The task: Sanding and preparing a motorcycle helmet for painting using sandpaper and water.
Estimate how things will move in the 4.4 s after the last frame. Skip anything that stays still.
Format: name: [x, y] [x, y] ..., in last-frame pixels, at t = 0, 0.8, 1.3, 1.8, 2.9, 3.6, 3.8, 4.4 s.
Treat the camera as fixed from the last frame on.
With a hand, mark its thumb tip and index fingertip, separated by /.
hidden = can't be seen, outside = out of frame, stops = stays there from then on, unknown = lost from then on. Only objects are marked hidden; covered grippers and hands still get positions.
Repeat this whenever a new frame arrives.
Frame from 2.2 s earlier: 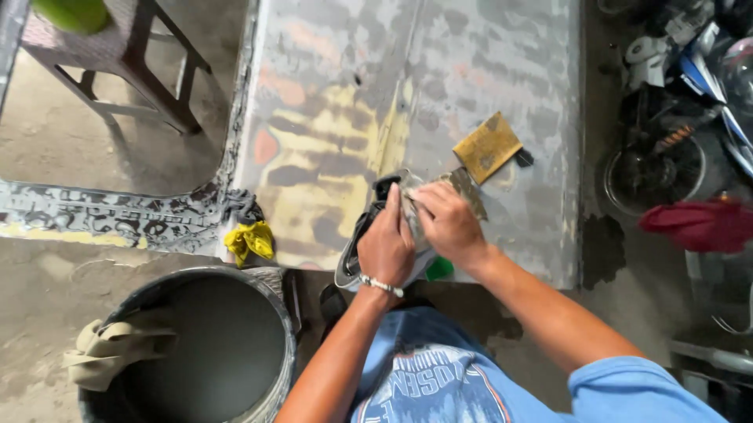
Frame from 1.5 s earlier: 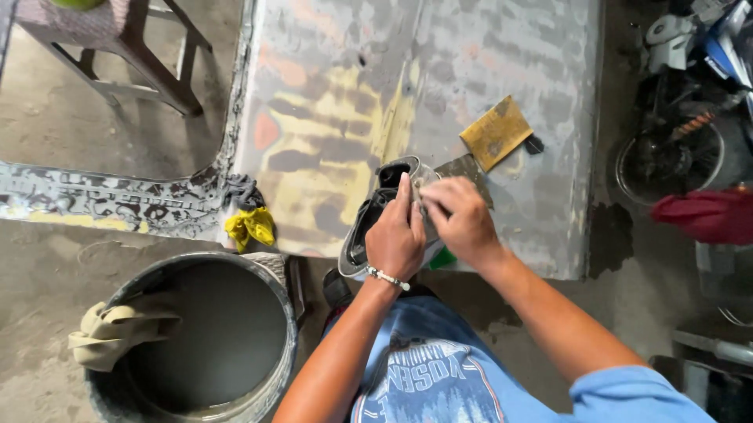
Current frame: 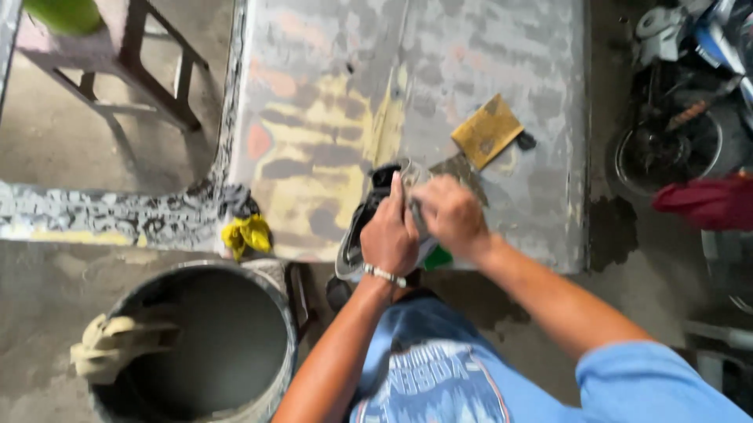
grey sanded helmet shell: [388, 223] [389, 224] [390, 221] [389, 223] [429, 206] [423, 208] [418, 208] [409, 216]
small folded piece of sandpaper: [415, 206] hidden hidden [419, 190] [437, 163] [455, 160] [455, 176] [439, 171]
left hand: [409, 207]/[396, 174] [410, 203]/[396, 170] [412, 201]/[399, 168] [410, 208]/[396, 170] [438, 183]/[422, 155] [427, 180]/[419, 160] [424, 179]/[416, 156] [417, 188]/[408, 158]
right hand: [424, 203]/[415, 192] [419, 206]/[410, 190] [431, 187]/[422, 180] [431, 188]/[423, 177] [440, 162]/[436, 157] [448, 162]/[441, 153] [444, 183]/[445, 156] [435, 197]/[432, 175]

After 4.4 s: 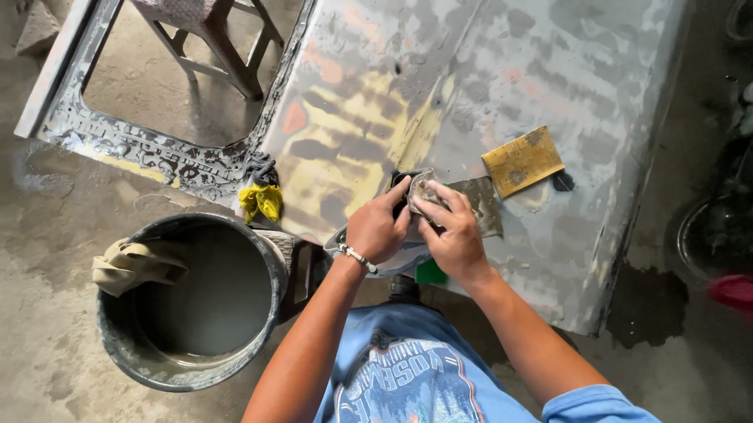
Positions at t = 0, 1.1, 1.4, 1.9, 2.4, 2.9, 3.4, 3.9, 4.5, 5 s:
grey sanded helmet shell: [394, 233] [398, 226] [399, 223] [407, 219] [409, 215] [410, 214] [416, 217] [408, 222] [394, 227] [393, 226]
left hand: [408, 208]/[408, 177] [404, 194]/[403, 166] [409, 191]/[409, 173] [405, 189]/[404, 166] [404, 183]/[400, 161] [404, 185]/[397, 160] [428, 184]/[418, 166] [419, 188]/[410, 170] [408, 197]/[408, 167] [409, 199]/[410, 169]
right hand: [421, 221]/[418, 198] [420, 214]/[430, 181] [430, 220]/[427, 184] [435, 216]/[426, 184] [436, 213]/[424, 184] [438, 212]/[428, 188] [438, 213]/[436, 183] [437, 210]/[435, 185] [422, 225]/[414, 201] [415, 234]/[413, 205]

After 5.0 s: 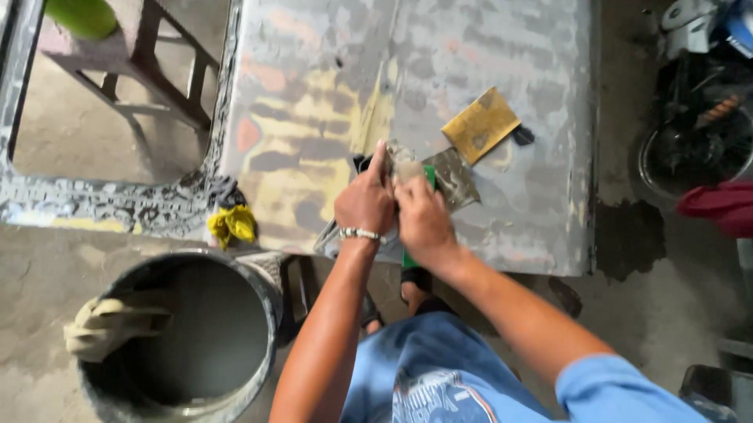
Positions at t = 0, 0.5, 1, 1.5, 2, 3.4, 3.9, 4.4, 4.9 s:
grey sanded helmet shell: [379, 203] [380, 201] [377, 206] [382, 204] [386, 202] [389, 178] [379, 166] stops
small folded piece of sandpaper: hidden hidden hidden [401, 158] [413, 153] [426, 144] [422, 139] [422, 132] [421, 132]
left hand: [388, 173]/[383, 143] [383, 170]/[376, 139] [384, 171]/[378, 144] [392, 175]/[384, 144] [395, 173]/[391, 142] [384, 156]/[363, 128] [363, 174]/[332, 137] [364, 164]/[330, 129] [376, 160]/[332, 130]
right hand: [403, 205]/[394, 176] [399, 202]/[394, 176] [405, 190]/[399, 167] [410, 171]/[405, 149] [414, 163]/[410, 152] [428, 150]/[420, 151] [420, 137]/[405, 142] [428, 132]/[412, 140] [423, 137]/[412, 142]

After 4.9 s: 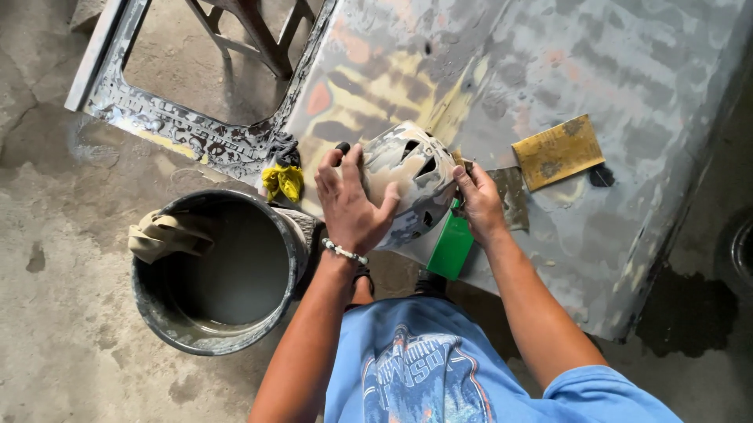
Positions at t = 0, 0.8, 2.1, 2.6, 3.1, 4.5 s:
grey sanded helmet shell: [402, 186] [403, 189] [414, 200] [428, 202] [442, 204] [410, 207]
small folded piece of sandpaper: [460, 162] [457, 163] [464, 180] [483, 189] [475, 168] [447, 169]
left hand: [395, 188]/[357, 148] [416, 162]/[373, 144] [438, 144]/[426, 139] [453, 173]/[413, 177] [431, 183]/[411, 190] [412, 205]/[396, 201]
right hand: [460, 168]/[449, 168] [458, 173]/[448, 169] [460, 186]/[465, 182] [469, 211]/[478, 193] [471, 181]/[475, 180] [448, 183]/[452, 180]

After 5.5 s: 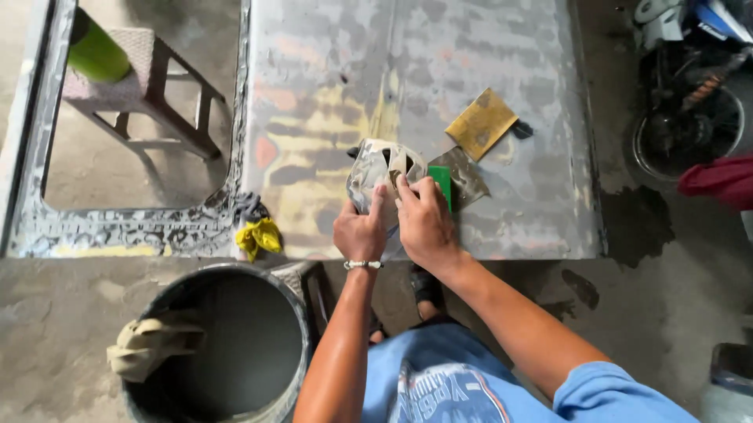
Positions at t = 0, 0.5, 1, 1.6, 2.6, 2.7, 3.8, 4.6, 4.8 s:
grey sanded helmet shell: [386, 190] [388, 192] [390, 192] [383, 189] [380, 191] [381, 193] [399, 183] [403, 190] [409, 187]
small folded piece of sandpaper: [399, 180] [409, 155] [406, 151] [399, 151] [412, 129] [410, 134] [421, 136] [424, 156] [419, 169]
left hand: [381, 187]/[369, 193] [383, 187]/[366, 201] [383, 186]/[372, 194] [377, 184]/[366, 194] [367, 200]/[349, 203] [369, 201]/[341, 209] [382, 170]/[375, 178] [403, 162]/[393, 180] [405, 163]/[397, 178]
right hand: [398, 204]/[398, 177] [408, 167]/[411, 165] [407, 160]/[406, 153] [399, 162]/[401, 149] [417, 141]/[418, 149] [416, 144]/[414, 147] [424, 142]/[422, 130] [426, 171]/[422, 156] [419, 184]/[420, 164]

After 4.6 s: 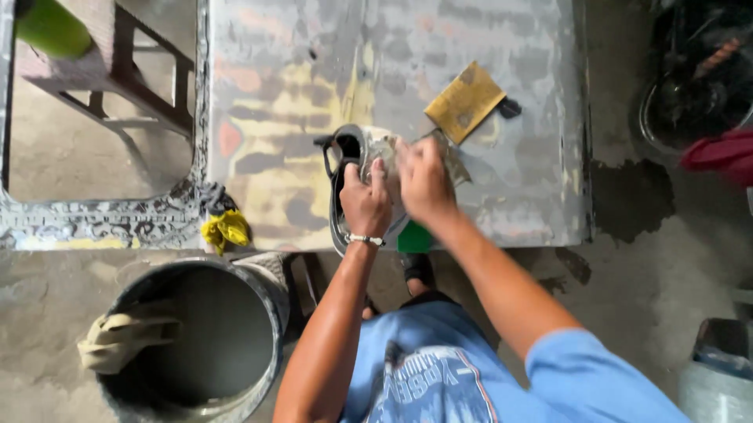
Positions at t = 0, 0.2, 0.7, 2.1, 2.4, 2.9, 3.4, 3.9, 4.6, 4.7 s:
grey sanded helmet shell: [376, 188] [381, 186] [379, 185] [391, 170] [386, 164] [385, 171] [388, 160] stops
small folded piece of sandpaper: [399, 150] [392, 166] [391, 164] [392, 146] [394, 133] [398, 114] [401, 96] [386, 132] [402, 100] [412, 94]
left hand: [375, 159]/[367, 177] [374, 161]/[369, 175] [371, 158]/[367, 174] [380, 141]/[375, 147] [372, 132]/[365, 149] [370, 136]/[363, 148] [359, 132]/[366, 148] [354, 126]/[366, 145] [367, 123]/[374, 146] [358, 123]/[364, 148]
right hand: [401, 167]/[397, 150] [392, 182]/[393, 160] [396, 176]/[392, 154] [398, 161]/[395, 137] [399, 167]/[392, 140] [399, 159]/[393, 132] [409, 103]/[406, 112] [400, 144]/[393, 115] [409, 109]/[401, 102] [422, 110]/[408, 116]

